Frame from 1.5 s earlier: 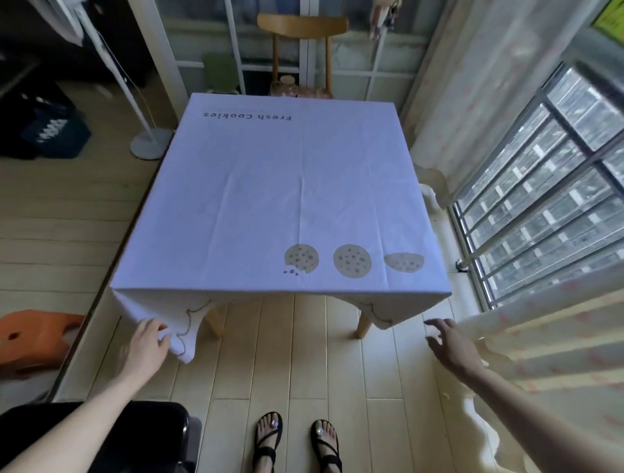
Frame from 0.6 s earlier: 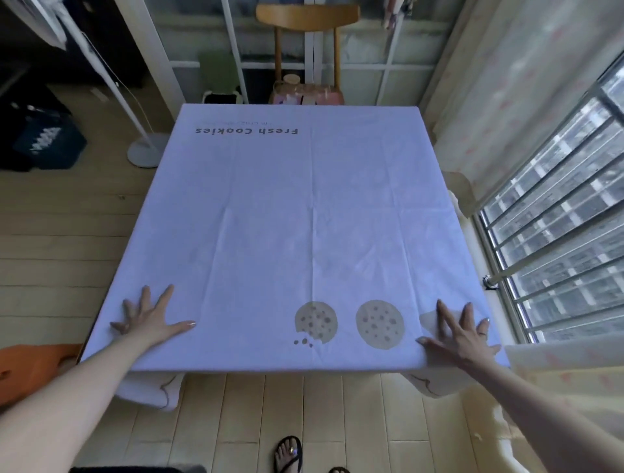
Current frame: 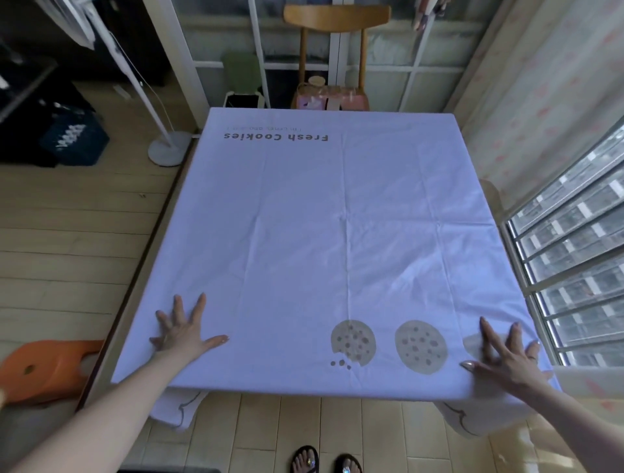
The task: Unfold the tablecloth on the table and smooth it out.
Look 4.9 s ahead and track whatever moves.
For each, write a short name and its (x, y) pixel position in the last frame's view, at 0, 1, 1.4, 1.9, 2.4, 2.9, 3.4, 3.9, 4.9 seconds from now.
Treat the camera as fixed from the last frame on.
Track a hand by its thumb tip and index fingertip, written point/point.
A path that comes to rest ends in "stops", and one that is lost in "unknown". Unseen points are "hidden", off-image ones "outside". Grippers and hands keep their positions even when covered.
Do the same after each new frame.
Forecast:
lavender tablecloth with cookie print: (340, 219) (326, 216) (309, 207) (309, 203) (292, 193) (269, 188) (271, 184) (270, 181) (256, 209)
left hand: (227, 338)/(201, 296) (203, 282)/(202, 246) (190, 268)/(215, 233) (187, 295)/(226, 250) (169, 283)/(212, 263) (140, 262)/(179, 253) (176, 198)/(205, 195) (171, 180)/(197, 183) (84, 337)/(108, 353)
right hand: (460, 362)/(482, 320) (261, 286)/(264, 259) (204, 312)/(234, 276) (189, 331)/(234, 297) (173, 312)/(221, 296) (166, 305)/(195, 294) (156, 303)/(182, 302) (103, 303)/(126, 318) (112, 382)/(143, 388)

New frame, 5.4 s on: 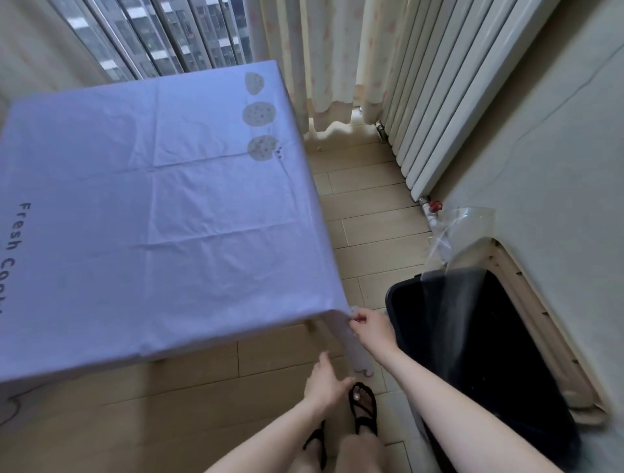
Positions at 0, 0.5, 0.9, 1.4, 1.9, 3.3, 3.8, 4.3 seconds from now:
lavender tablecloth with cookie print: (151, 176) (161, 174) (173, 174) (174, 183) (154, 192) (192, 212) (200, 220) (199, 225)
left hand: (354, 378)/(326, 348) (349, 349)/(353, 360) (354, 331)/(351, 342) (343, 325)/(348, 337) (397, 412)/(378, 393) (420, 416)/(400, 426) (400, 445)/(406, 453) outside
right hand: (352, 325)/(351, 330) (369, 342)/(357, 318) (378, 421)/(391, 355) (351, 381)/(357, 398) (375, 382)/(376, 383) (519, 412)/(535, 427) (547, 413)/(570, 431) (540, 417)/(574, 431)

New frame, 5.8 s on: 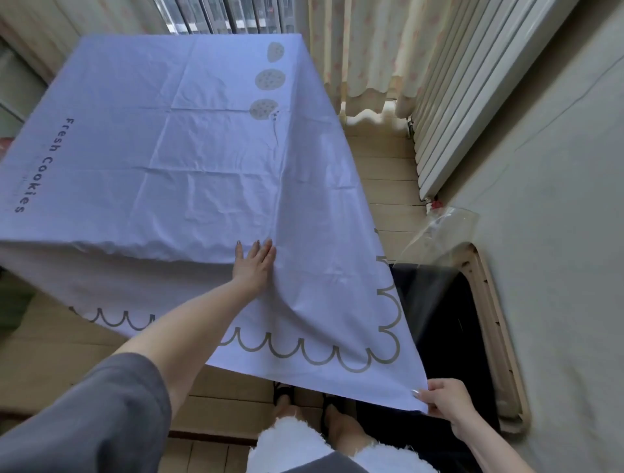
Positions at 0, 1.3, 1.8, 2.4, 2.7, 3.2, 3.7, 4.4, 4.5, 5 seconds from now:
lavender tablecloth with cookie print: (169, 123) (161, 121) (144, 114) (139, 110) (150, 108) (157, 109) (154, 104) (146, 107) stops
left hand: (265, 274)/(271, 244) (258, 277)/(266, 247) (190, 264)/(198, 237) (107, 233)/(110, 214) (86, 204)/(88, 184) (79, 185)/(77, 147) (75, 176)/(75, 138) (71, 186)/(66, 148) stops
right hand: (415, 400)/(417, 404) (386, 351)/(390, 343) (285, 276)/(291, 268) (192, 229)/(205, 213) (170, 194)/(190, 173) (170, 174)/(202, 151) (165, 165)/(198, 146) (162, 173)/(194, 150) (164, 169)/(195, 145) (167, 170)/(197, 147)

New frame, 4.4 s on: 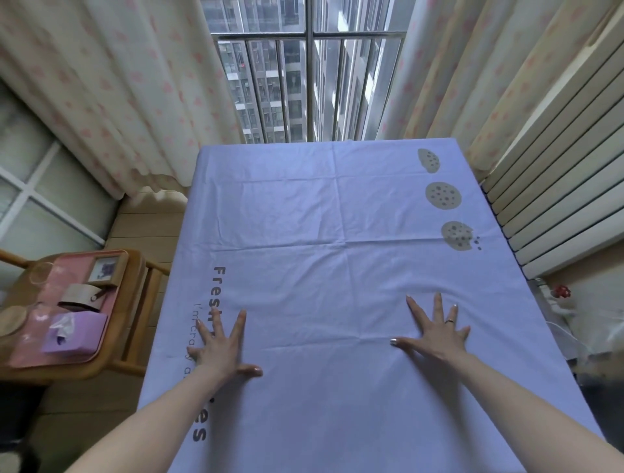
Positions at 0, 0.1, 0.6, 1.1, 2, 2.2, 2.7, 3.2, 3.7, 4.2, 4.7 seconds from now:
lavender tablecloth with cookie print: (344, 249) (344, 245) (345, 245) (346, 246) (313, 275) (313, 283) (316, 291) (346, 286) (359, 291) (361, 291) (358, 295)
left hand: (265, 373)/(240, 310) (266, 366)/(242, 305) (269, 367)/(245, 306) (260, 381)/(239, 322) outside/(156, 416) outside/(133, 448) outside/(168, 458) outside/(256, 468) outside outside outside
right hand: (390, 341)/(410, 298) (390, 335)/(410, 293) (395, 336)/(414, 295) (371, 348)/(386, 314) outside/(263, 427) outside/(256, 440) outside/(279, 470) outside/(425, 472) outside (592, 469)/(592, 444) outside

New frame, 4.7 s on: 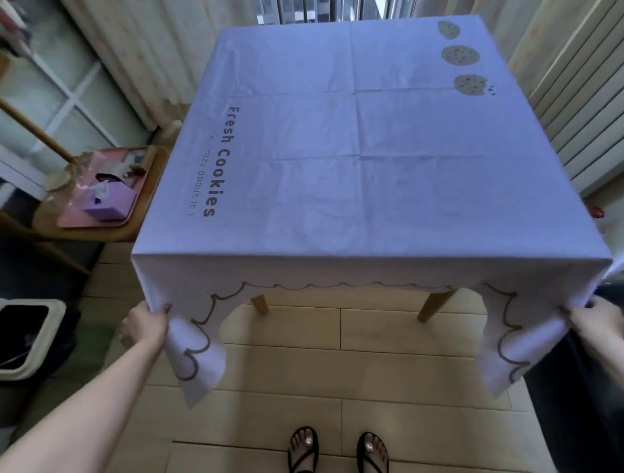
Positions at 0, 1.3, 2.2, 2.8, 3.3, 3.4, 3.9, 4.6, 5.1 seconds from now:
lavender tablecloth with cookie print: (354, 101) (358, 97) (360, 82) (346, 78) (346, 79) (347, 83) (349, 97) (353, 113) (361, 116)
left hand: (166, 305)/(159, 314) (214, 411)/(212, 413) (207, 409)/(208, 420) (230, 276)/(222, 268) (235, 222)/(210, 187) (236, 220)/(206, 181) (226, 211)/(204, 172) (222, 212)/(199, 171) (198, 240)/(194, 196)
right hand: (541, 305)/(547, 316) (490, 390)/(505, 398) (520, 419)/(523, 423) (422, 283)/(424, 278) (350, 227)/(366, 187) (348, 221)/(368, 185) (335, 221)/(359, 183) (331, 233)/(351, 191) (259, 207)/(263, 178)

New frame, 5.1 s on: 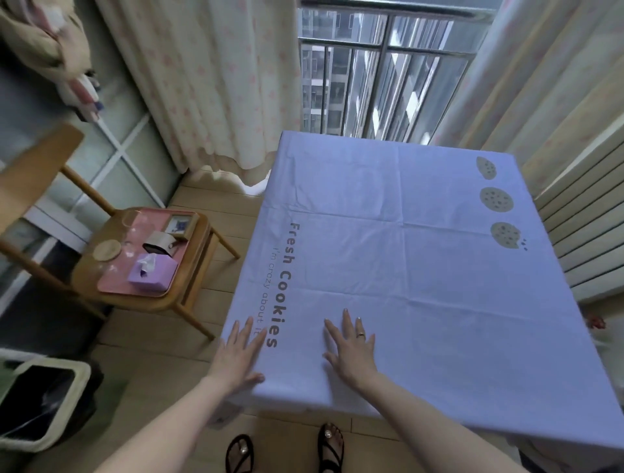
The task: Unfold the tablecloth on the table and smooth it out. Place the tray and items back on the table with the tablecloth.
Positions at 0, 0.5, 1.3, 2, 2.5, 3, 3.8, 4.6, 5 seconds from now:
lavender tablecloth with cookie print: (402, 229) (412, 230) (351, 234) stops
pink tray with teapot, cup, frame and boxes: (146, 251) (146, 251) (146, 251) (146, 251) (146, 250) (160, 263) (160, 261) (162, 229) (182, 212)
left hand: (266, 374)/(262, 324) (219, 343)/(229, 318) (131, 297)/(141, 289) (80, 236)/(83, 237) (102, 240)/(103, 241) (119, 251)/(120, 250) (124, 250)/(126, 245) (116, 207)/(121, 203) (132, 179)/(144, 177)
right hand: (326, 350)/(328, 317) (244, 341)/(253, 312) (219, 340)/(223, 304) (153, 240)/(168, 234) (163, 246)/(175, 245) (183, 252)/(188, 256) (186, 251)/(189, 252) (191, 214)/(194, 219) (216, 199)/(215, 202)

